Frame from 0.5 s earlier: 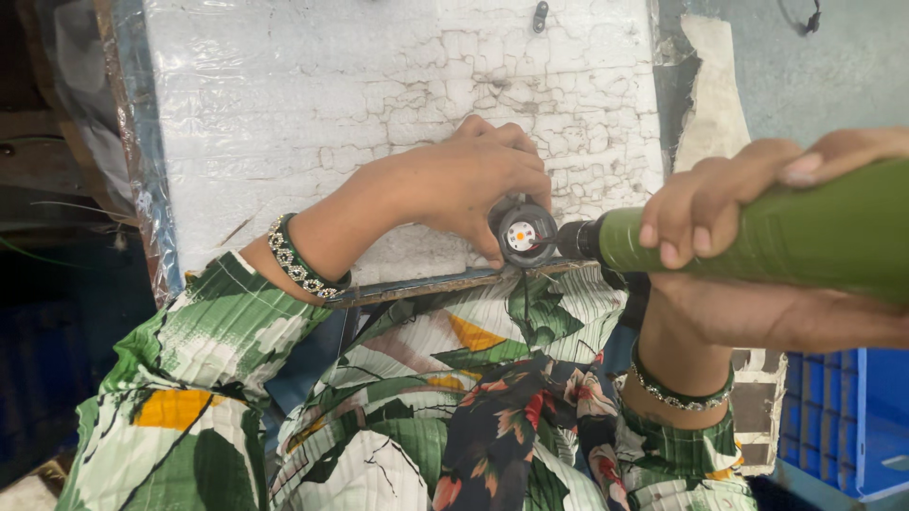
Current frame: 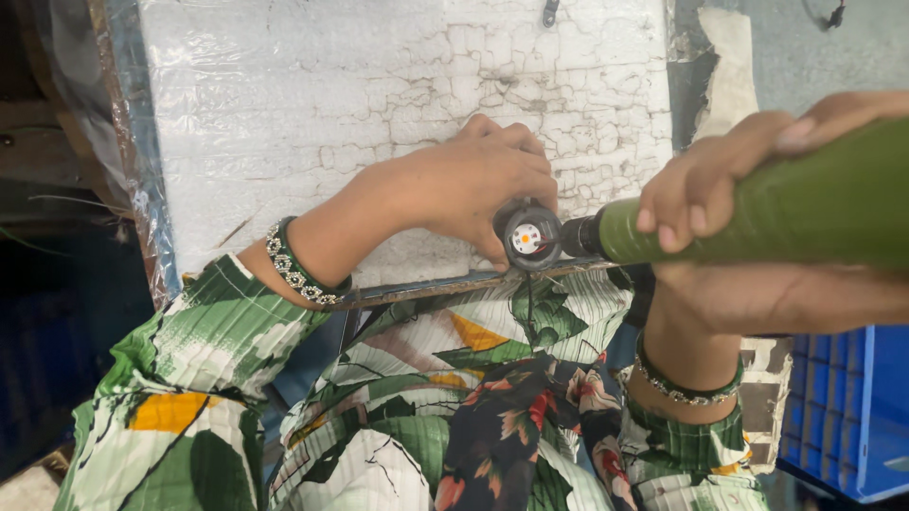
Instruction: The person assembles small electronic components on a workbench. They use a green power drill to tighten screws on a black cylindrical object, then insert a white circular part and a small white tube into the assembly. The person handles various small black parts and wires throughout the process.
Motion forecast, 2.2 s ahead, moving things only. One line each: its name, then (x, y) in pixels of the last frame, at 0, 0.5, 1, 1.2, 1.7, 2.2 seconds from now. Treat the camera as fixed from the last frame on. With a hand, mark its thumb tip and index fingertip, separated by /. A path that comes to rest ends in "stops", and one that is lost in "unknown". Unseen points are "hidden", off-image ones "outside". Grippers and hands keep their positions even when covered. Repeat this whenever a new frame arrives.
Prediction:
green power drill: (767, 206) (776, 224) (907, 40) outside hidden hidden
black finned cylindrical housing: (528, 237) (526, 235) (539, 212) (553, 218) (536, 193) (550, 187)
left hand: (494, 276)/(542, 221) (497, 278)/(541, 223) (511, 245)/(543, 183) (525, 248)/(568, 191) (520, 228)/(554, 175) (538, 234)/(554, 169)
right hand: outside/(780, 169) outside/(771, 172) outside outside (748, 217)/(706, 231) (590, 245)/(600, 226)

